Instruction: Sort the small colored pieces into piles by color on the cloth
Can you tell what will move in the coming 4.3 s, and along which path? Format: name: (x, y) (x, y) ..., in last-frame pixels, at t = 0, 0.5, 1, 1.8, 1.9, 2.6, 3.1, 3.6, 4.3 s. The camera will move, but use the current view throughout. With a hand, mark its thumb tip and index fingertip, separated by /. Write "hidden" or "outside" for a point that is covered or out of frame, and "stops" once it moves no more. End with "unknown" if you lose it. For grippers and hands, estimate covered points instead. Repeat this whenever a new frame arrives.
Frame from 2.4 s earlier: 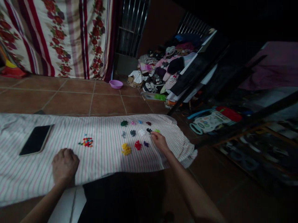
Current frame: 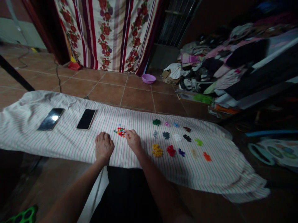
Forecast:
dark gray-blue bead: hidden hidden hidden (127, 134) (128, 135) (127, 135) (128, 135) (135, 131) (172, 138)
right hand: (127, 134)/(124, 132) (127, 135)/(124, 132) (128, 135)/(126, 133) (130, 136)/(127, 134) (130, 137)/(127, 133) (129, 137)/(126, 135) (129, 137)/(127, 133) (137, 133)/(134, 131) (174, 140)/(170, 136)

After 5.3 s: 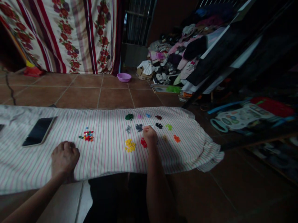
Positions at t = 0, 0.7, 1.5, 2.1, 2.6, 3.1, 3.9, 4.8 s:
orange bead: hidden hidden (91, 137) (92, 137) (135, 122) (164, 130) (165, 132) hidden
left hand: (74, 147)/(73, 146) (75, 145)/(75, 145) (74, 148)/(74, 146) (73, 150)/(73, 147) (69, 153)/(72, 150) (69, 154)/(73, 153) (67, 155)/(73, 153) (73, 148)/(73, 145)
right hand: (146, 130)/(144, 129) (92, 137)/(88, 136) (92, 139)/(90, 140) (90, 139)/(91, 138) (136, 123)/(134, 121) (165, 130)/(164, 129) (167, 133)/(164, 130) (106, 130)/(101, 130)

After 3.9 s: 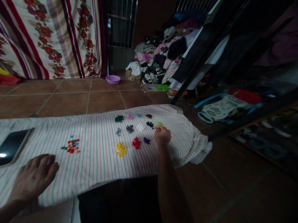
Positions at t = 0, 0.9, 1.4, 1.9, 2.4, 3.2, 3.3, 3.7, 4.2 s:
left hand: (48, 170)/(56, 167) (55, 161)/(55, 158) stops
right hand: (159, 130)/(155, 128) (94, 136)/(89, 136) (80, 141)/(74, 143) (80, 143)/(76, 143) (82, 142)/(77, 142) (83, 143)/(78, 142) stops

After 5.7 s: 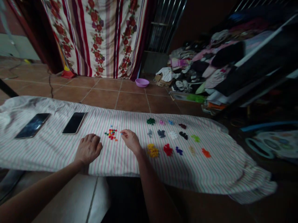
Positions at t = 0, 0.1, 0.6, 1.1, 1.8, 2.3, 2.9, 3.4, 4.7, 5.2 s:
blue bead: (121, 132) (122, 131) (142, 128) (172, 127) (174, 124) (172, 124) hidden hidden hidden hidden
blue bead: hidden hidden hidden hidden hidden hidden hidden (113, 130) (116, 128) (131, 129)
right hand: (123, 136)/(120, 134) (125, 135)/(121, 134) (143, 131)/(142, 130) (172, 130)/(169, 127) (175, 126)/(173, 125) (175, 126)/(171, 125) (149, 122)/(146, 121) (115, 132)/(113, 133) (117, 132)/(116, 129) (131, 132)/(130, 130)

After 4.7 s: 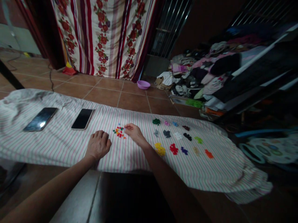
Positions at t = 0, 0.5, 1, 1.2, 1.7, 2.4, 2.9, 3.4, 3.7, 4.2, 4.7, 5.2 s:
blue bead: (124, 127) (139, 128) (181, 125) (183, 125) (177, 124) hidden hidden hidden hidden hidden hidden hidden
light blue bead: (119, 125) (119, 125) (119, 125) (119, 125) (119, 125) (119, 125) (119, 125) (119, 125) (119, 125) (120, 123) (134, 121) (173, 121)
right hand: (125, 131)/(124, 128) (139, 132)/(138, 130) (179, 126)/(177, 124) (183, 128)/(181, 124) (178, 129)/(175, 123) (177, 127)/(176, 123) (176, 118)/(173, 117) (127, 122)/(122, 123) (122, 124)/(118, 125) (121, 124)/(118, 124) (136, 124)/(132, 121) (173, 123)/(170, 120)

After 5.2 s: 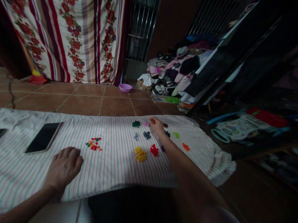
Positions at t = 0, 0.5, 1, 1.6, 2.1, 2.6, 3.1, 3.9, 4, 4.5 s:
light blue bead: (151, 121) (158, 121) (156, 122) (155, 123) hidden hidden hidden hidden hidden hidden
yellow bead: hidden hidden hidden hidden hidden hidden hidden (90, 142) (91, 143) (105, 143)
right hand: (151, 122)/(148, 121) (159, 122)/(156, 121) (157, 124)/(153, 121) (157, 124)/(154, 120) (158, 124)/(156, 120) (124, 131)/(120, 130) (96, 143)/(92, 145) (91, 145)/(91, 145) (92, 144)/(92, 145) (108, 145)/(105, 144)

